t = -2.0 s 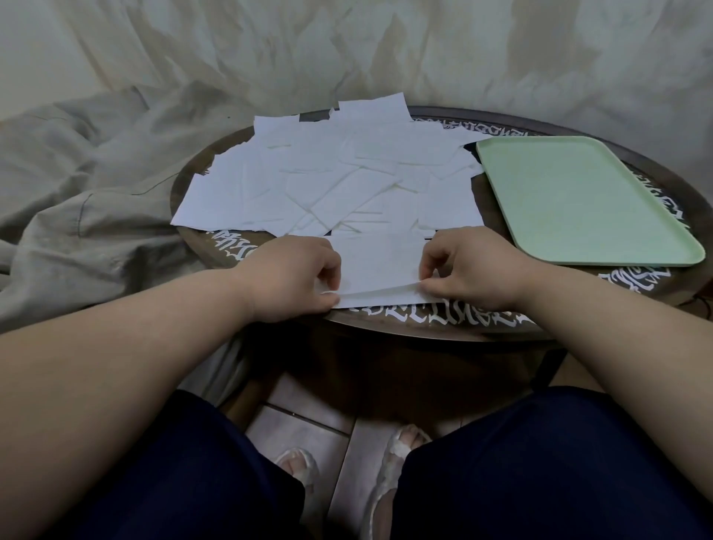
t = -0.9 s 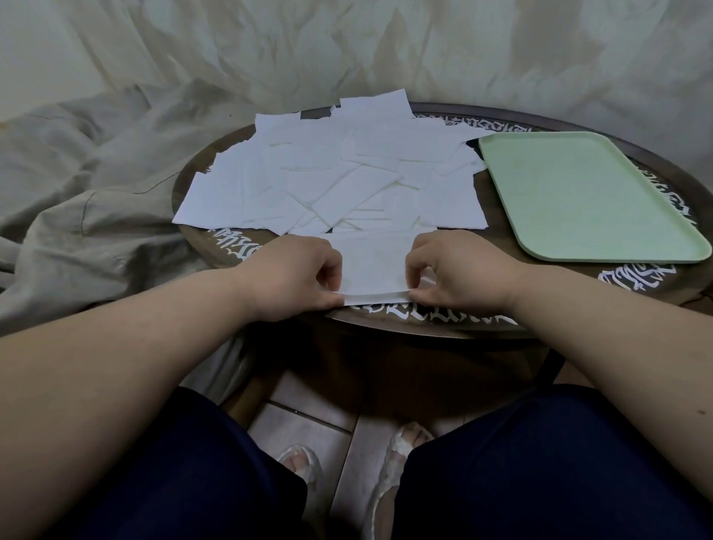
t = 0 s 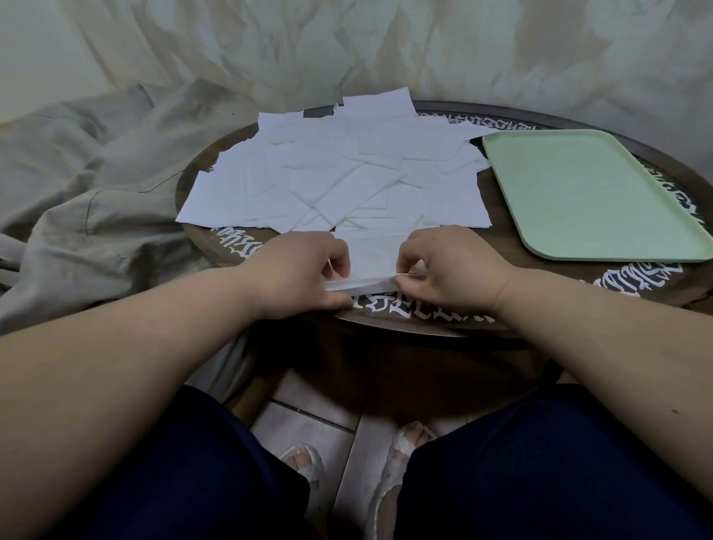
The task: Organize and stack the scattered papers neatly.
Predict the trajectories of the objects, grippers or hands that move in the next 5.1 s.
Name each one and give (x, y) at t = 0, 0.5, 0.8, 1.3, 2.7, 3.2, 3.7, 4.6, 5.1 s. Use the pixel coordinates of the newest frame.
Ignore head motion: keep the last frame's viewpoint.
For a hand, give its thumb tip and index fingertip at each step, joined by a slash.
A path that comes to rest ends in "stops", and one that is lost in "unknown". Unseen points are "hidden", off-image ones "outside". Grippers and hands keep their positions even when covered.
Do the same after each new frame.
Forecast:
thin stack of white paper napkins: (373, 256) (374, 251) (378, 211) (375, 215) (382, 252) (375, 240) (371, 198) (374, 256) (377, 254)
left hand: (354, 298)/(344, 278) (332, 277)/(331, 281) (324, 235)/(321, 236) (320, 231)/(318, 234) (353, 286)/(347, 271) (325, 265)/(324, 263) (314, 224)/(311, 224) (317, 285)/(317, 283) (335, 287)/(332, 274)
right hand: (392, 274)/(398, 273) (422, 269)/(420, 269) (434, 217)/(433, 217) (432, 220)/(428, 220) (428, 270)/(425, 273) (424, 259)/(421, 259) (431, 216)/(425, 213) (426, 273)/(421, 277) (422, 274)/(424, 282)

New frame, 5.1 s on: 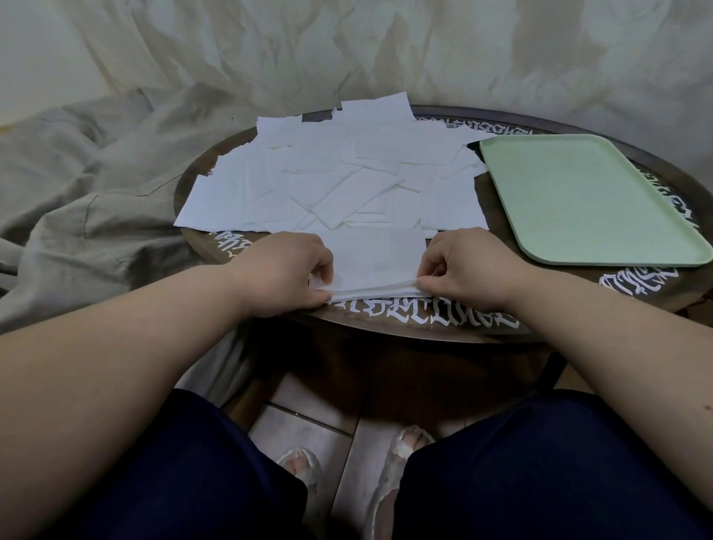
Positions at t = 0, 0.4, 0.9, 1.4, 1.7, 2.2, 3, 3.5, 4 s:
thin stack of white paper napkins: (374, 258) (373, 258) (372, 260) (369, 259) (372, 260) (372, 263) (372, 274) (368, 291) (368, 291)
left hand: (333, 291)/(330, 278) (322, 278)/(324, 275) (335, 300)/(323, 285) (334, 297)/(314, 281) (344, 284)/(323, 277) (341, 284)/(342, 256) (340, 286)/(349, 247) (342, 230)/(340, 197) (345, 213)/(341, 199)
right hand: (420, 278)/(421, 286) (410, 285)/(419, 283) (410, 286)/(415, 283) (412, 292)/(418, 284) (414, 291)/(420, 285) (414, 291)/(426, 290) (392, 283)/(385, 249) (388, 227)/(385, 191) (383, 211)/(383, 195)

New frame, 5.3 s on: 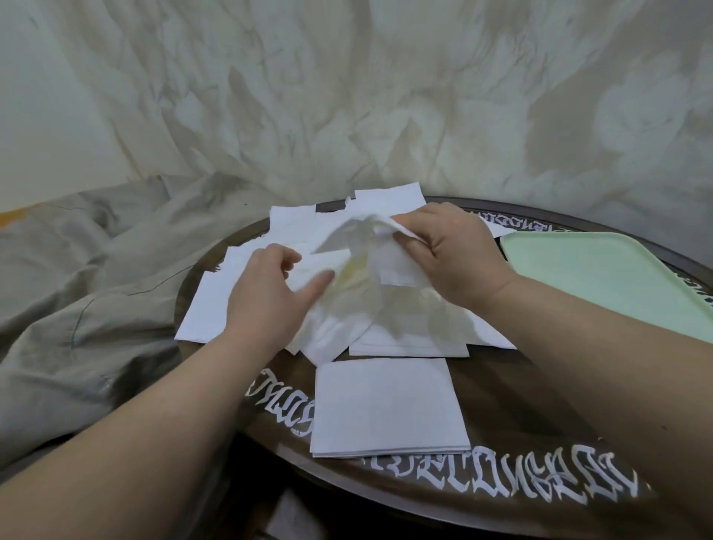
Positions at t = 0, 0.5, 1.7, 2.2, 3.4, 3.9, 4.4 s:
small bunch of white paper napkins: (368, 243) (341, 239) (381, 368) (359, 377) (350, 385) (277, 315) (332, 343)
white paper napkin: hidden hidden (371, 293) (386, 295) (367, 311) (373, 348) (420, 409)
left hand: (329, 268)/(303, 260) (350, 247)/(362, 251) (350, 344)/(352, 318) (318, 326)/(326, 320) (311, 324)/(318, 326) (252, 297)/(264, 281) (287, 308)/(297, 294)
right hand: (400, 228)/(382, 226) (354, 287)/(351, 267) (424, 287)/(426, 293) (446, 302)/(439, 293) (445, 282)/(431, 303) (443, 341)/(423, 348) (440, 346)/(425, 357)

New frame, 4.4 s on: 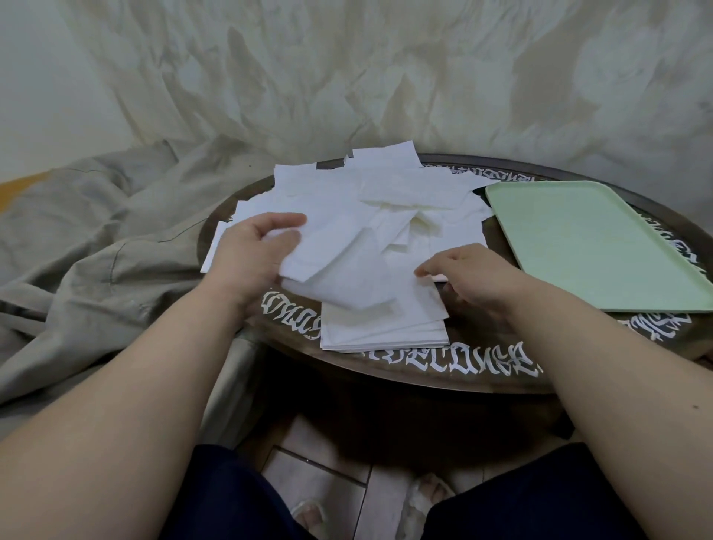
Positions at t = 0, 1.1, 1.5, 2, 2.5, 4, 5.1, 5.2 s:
small bunch of white paper napkins: (336, 258) (317, 228) (309, 236) (355, 231) (376, 285) (381, 268) (382, 297) (383, 297)
white paper napkin: (407, 301) (388, 304) (388, 304) (388, 304) hidden hidden hidden hidden
white paper napkin: hidden (398, 252) (424, 228) (442, 227) (466, 209) (390, 263) hidden hidden
left hand: (299, 234)/(307, 221) (315, 236)/(320, 226) (305, 236)/(308, 222) (317, 242)/(340, 224) (332, 266)/(340, 240) (341, 271)/(337, 268) (341, 330)/(337, 302) (340, 328)/(338, 303)
right hand: (425, 264)/(413, 276) (433, 237)/(422, 225) (464, 228)/(461, 213) (457, 229)/(459, 227) (502, 222)/(502, 220) (435, 271)/(428, 243) (423, 322)/(429, 298) (428, 332)/(435, 311)

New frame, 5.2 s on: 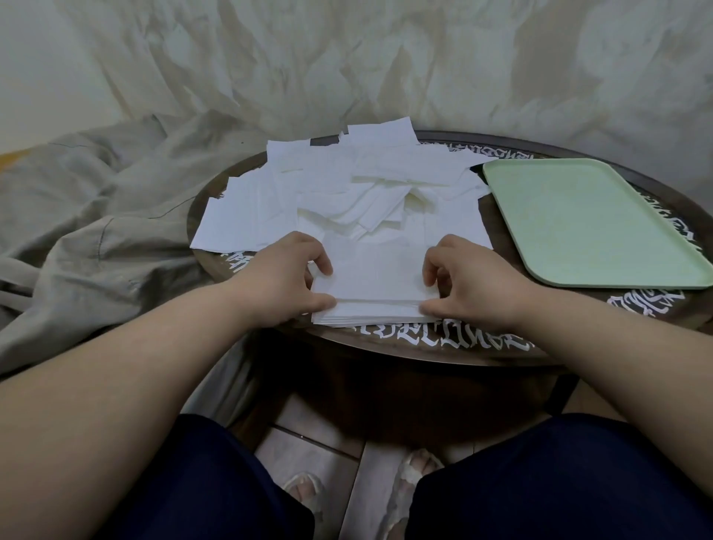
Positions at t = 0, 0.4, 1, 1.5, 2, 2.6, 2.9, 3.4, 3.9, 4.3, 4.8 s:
left hand: (331, 303)/(329, 277) (327, 298)/(329, 271) (318, 300)/(320, 284) (320, 288)/(321, 290) (312, 283)/(317, 287) (317, 283)/(325, 273) (319, 272)/(322, 273) (335, 320)/(329, 299) (334, 316)/(327, 304) (333, 311)/(328, 304) (331, 305)/(329, 310)
right hand: (420, 306)/(428, 285) (426, 287)/(429, 278) (427, 295)/(425, 300) (420, 299)/(416, 290) (412, 306)/(412, 287) (408, 304)/(412, 289) (415, 295)/(414, 285) (425, 301)/(426, 301) (425, 306)/(426, 309) (423, 306)/(427, 307) (410, 311)/(407, 298)

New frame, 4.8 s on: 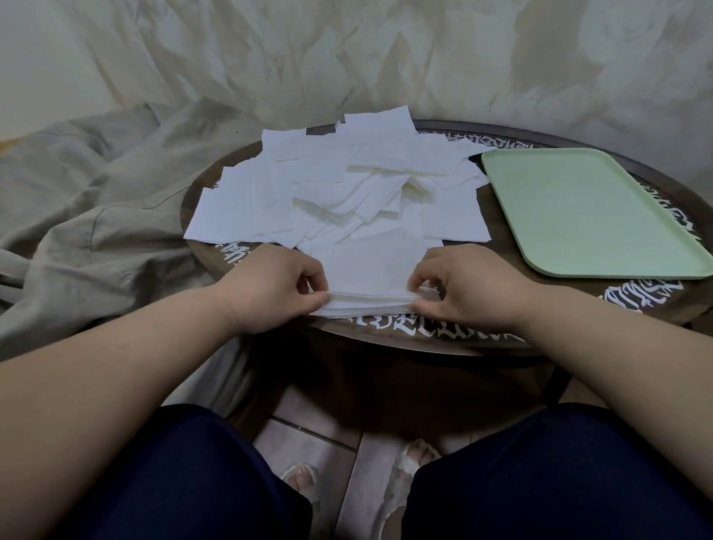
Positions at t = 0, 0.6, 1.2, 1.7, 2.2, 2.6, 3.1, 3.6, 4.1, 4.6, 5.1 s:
small bunch of white paper napkins: (370, 267) (371, 263) (375, 170) (359, 200) (344, 220) (345, 248) (299, 210) (303, 212) (302, 213) (313, 214) (403, 218)
white paper napkin: hidden hidden (372, 259) (372, 259) (372, 259) (372, 259) (340, 254) (340, 259) (396, 240) (421, 291) (453, 289)
left hand: (327, 296)/(324, 301) (332, 294)/(328, 294) (321, 201)/(323, 194) (319, 222)/(328, 204) (300, 224)/(301, 241) (304, 253)/(297, 255) (252, 219)/(249, 223) (255, 221)/(253, 225) (260, 220)/(258, 226) (265, 220)/(263, 226) (353, 206)/(345, 211)
right hand: (407, 302)/(405, 289) (420, 282)/(414, 285) (441, 189)/(437, 183) (406, 205)/(399, 204) (402, 229)/(398, 230) (406, 258)/(404, 257) (379, 287)/(362, 273) (372, 284)/(368, 281) (401, 225)/(408, 242) (426, 275)/(409, 253) (461, 195)/(454, 208)

